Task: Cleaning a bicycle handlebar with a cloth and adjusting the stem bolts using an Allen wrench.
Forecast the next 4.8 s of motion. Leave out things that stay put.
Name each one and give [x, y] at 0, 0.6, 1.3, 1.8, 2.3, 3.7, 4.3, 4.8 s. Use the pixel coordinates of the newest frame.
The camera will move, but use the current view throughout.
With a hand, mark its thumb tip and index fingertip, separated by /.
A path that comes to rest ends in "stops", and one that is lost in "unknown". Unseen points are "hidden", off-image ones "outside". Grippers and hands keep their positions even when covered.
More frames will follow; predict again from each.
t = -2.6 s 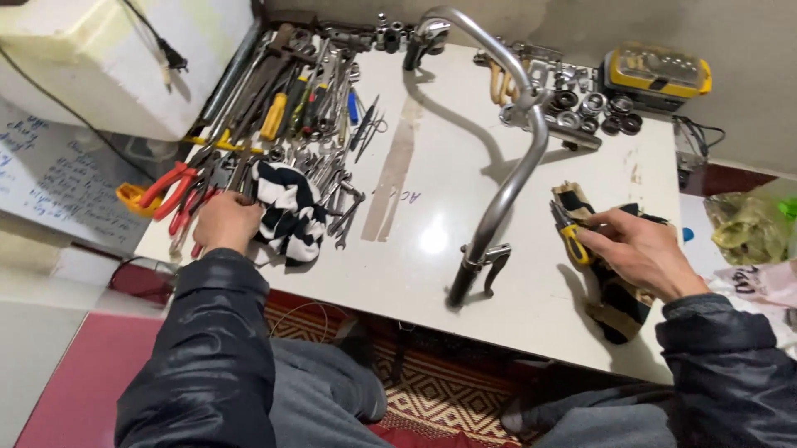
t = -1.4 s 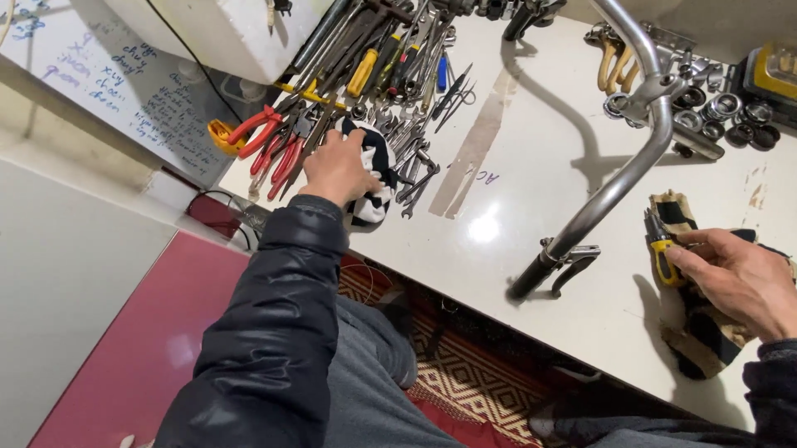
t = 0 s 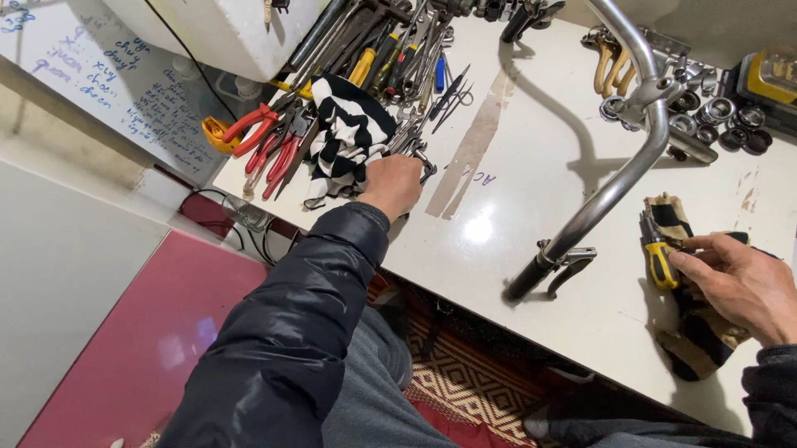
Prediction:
black Allen wrench: hidden hidden [642, 248] [629, 233] [616, 227] hidden [610, 164] [655, 185]
left hand: [409, 182]/[406, 180] [416, 175]/[413, 175] [572, 244]/[586, 251] [600, 249]/[604, 257] [581, 245]/[589, 245] [605, 228]/[599, 227] [631, 253]/[626, 237] [688, 304]/[681, 283]
right hand: [673, 259]/[690, 250] [684, 253]/[692, 247] [677, 263]/[641, 241] [648, 251]/[623, 265] [633, 252]/[632, 259] [673, 169]/[635, 191] [661, 151]/[648, 168] [723, 190]/[696, 185]

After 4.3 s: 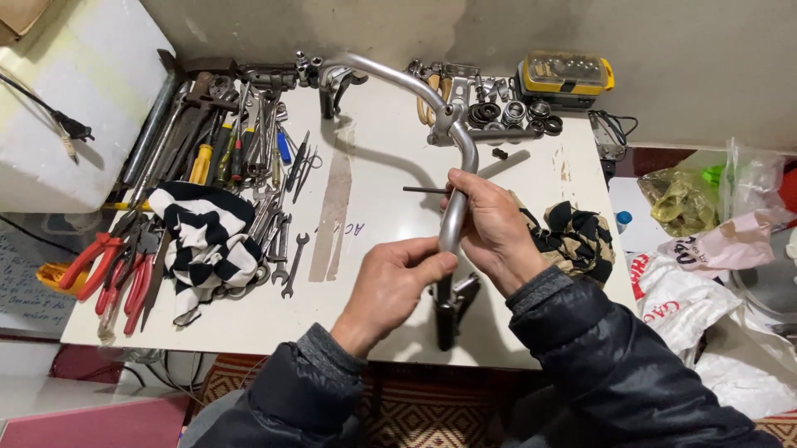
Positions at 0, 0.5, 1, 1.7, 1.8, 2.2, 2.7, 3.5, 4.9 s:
silver bicycle handlebar with stem: [453, 122] [454, 121] [456, 130] [459, 140] [449, 151] [440, 161] [446, 160] [440, 160] [456, 159]
black Allen wrench: [426, 190] [451, 201] [464, 214] hidden hidden hidden [536, 149] [474, 162] [447, 170]
left hand: [457, 260]/[455, 247] [500, 289]/[494, 273] [321, 176]/[291, 143] [311, 207]/[307, 211] [327, 224]/[318, 230] [341, 241]/[332, 256] [360, 246]/[354, 269] [365, 222]/[353, 255] [425, 182]/[424, 149]
right hand: [454, 169]/[454, 184] [491, 191]/[478, 191] [514, 203]/[492, 202] [527, 205]/[525, 203] [525, 206]/[520, 200] [511, 200]/[515, 189] [548, 155]/[541, 137] [499, 177]/[494, 160] [458, 180]/[456, 177]

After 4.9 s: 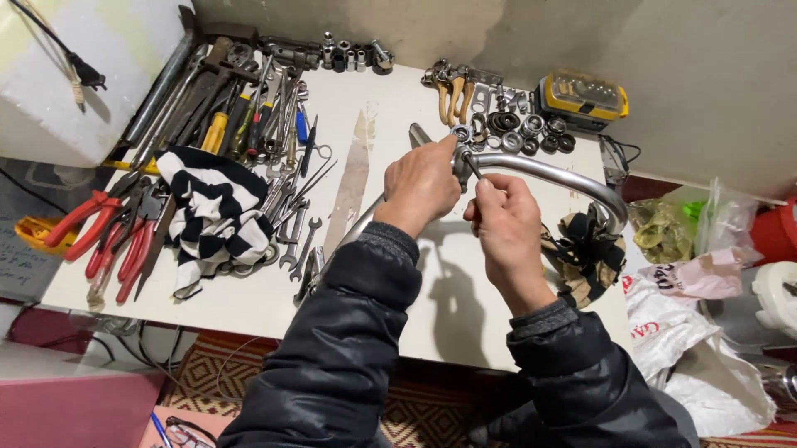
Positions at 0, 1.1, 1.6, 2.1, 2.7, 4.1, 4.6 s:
black and white cloth: [218, 212] [218, 212] [218, 212] [218, 212] [218, 212] [198, 192] [128, 161]
black Allen wrench: [474, 169] [467, 165] [464, 174] [467, 169] hidden [462, 256] [464, 256]
left hand: [447, 178]/[448, 146] [457, 177]/[447, 144] [455, 178]/[456, 155] [451, 180]/[451, 159] [445, 163]/[448, 169] [254, 234]/[208, 198] [154, 175]/[116, 138]
right hand: [485, 180]/[481, 177] [473, 176]/[467, 194] [475, 191]/[484, 199] [485, 186]/[493, 191] [480, 165]/[499, 198] [467, 265]/[483, 269] [468, 263]/[485, 273]

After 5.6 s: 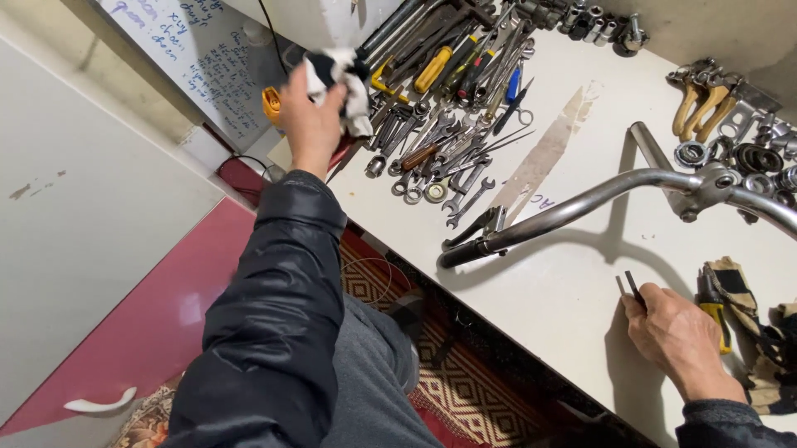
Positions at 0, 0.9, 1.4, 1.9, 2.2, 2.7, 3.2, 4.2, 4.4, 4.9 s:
silver bicycle handlebar with stem: [710, 188] [710, 188] [710, 188] [710, 188] [710, 188] [710, 188] [710, 188] [710, 188] [697, 205] [783, 197]
black and white cloth: [340, 85] [402, 121] stops
black Allen wrench: [634, 287] [627, 290] [627, 294] [646, 311] stops
dark double-ended socket wrench: hidden [390, 137] [396, 135] [532, 107] [659, 225] [687, 270] [680, 267] [580, 162] [571, 197] [614, 213]
left hand: [339, 95]/[313, 64] [384, 169]/[374, 157] [380, 141]/[378, 139] [468, 139]/[476, 132] [580, 218]/[592, 214] [684, 204]/[681, 209] [688, 185]/[687, 185] [601, 163]/[597, 164] [587, 198]/[581, 201] [626, 210]/[624, 212]
right hand: [632, 299]/[645, 319] [623, 304]/[641, 307] [626, 309]/[644, 311] [672, 300]/[684, 334] outside/[774, 240] [722, 315]/[695, 306] [695, 307]/[665, 299] outside/[719, 229] [755, 203]/[711, 205] outside

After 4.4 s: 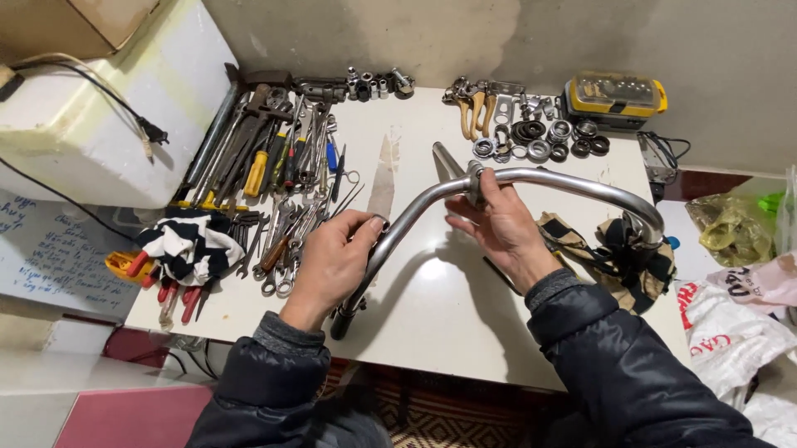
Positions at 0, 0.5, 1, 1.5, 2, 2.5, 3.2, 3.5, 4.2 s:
silver bicycle handlebar with stem: [476, 182] [496, 159] [507, 167] [494, 175] [498, 177] [515, 175] [505, 187] [513, 183] [504, 185]
dark double-ended socket wrench: [371, 227] [394, 227] [438, 181] [461, 164] [467, 162] [472, 162] [283, 269] [471, 167] [430, 241]
left hand: [376, 224]/[381, 225] [392, 223]/[401, 222] [437, 183]/[436, 171] [456, 176]/[458, 146] [457, 178]/[457, 147] [467, 175]/[472, 154] [466, 172]/[461, 180] [473, 179]/[473, 167] [432, 169]/[455, 148]
right hand: [493, 168]/[482, 178] [523, 151]/[511, 148] [548, 163]/[514, 133] [531, 172]/[490, 138] [532, 173]/[489, 134] [552, 172]/[505, 119] [540, 191]/[500, 136] [553, 189]/[508, 131] [543, 184]/[494, 135]

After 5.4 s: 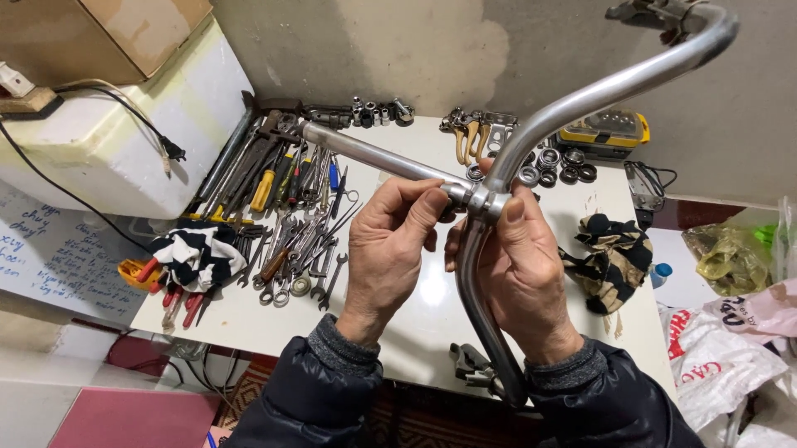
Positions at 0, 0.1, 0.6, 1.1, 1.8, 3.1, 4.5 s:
silver bicycle handlebar with stem: [486, 202] [485, 202] [513, 186] [517, 179] [520, 175] [501, 192] [509, 191]
dark double-ended socket wrench: [448, 205] [447, 207] [384, 255] [388, 265] [397, 286] [455, 192] [470, 189]
left hand: [438, 204]/[446, 194] [436, 202]/[444, 198] [333, 179]/[361, 185] [337, 233]/[352, 234] [409, 279]/[390, 276] [461, 215]/[459, 179] [467, 214]/[466, 180]
right hand: [517, 200]/[481, 160] [515, 203]/[480, 160] [542, 182]/[511, 152] [552, 176]/[517, 144] [554, 173]/[520, 139] [534, 194]/[500, 158] [536, 200]/[508, 150]

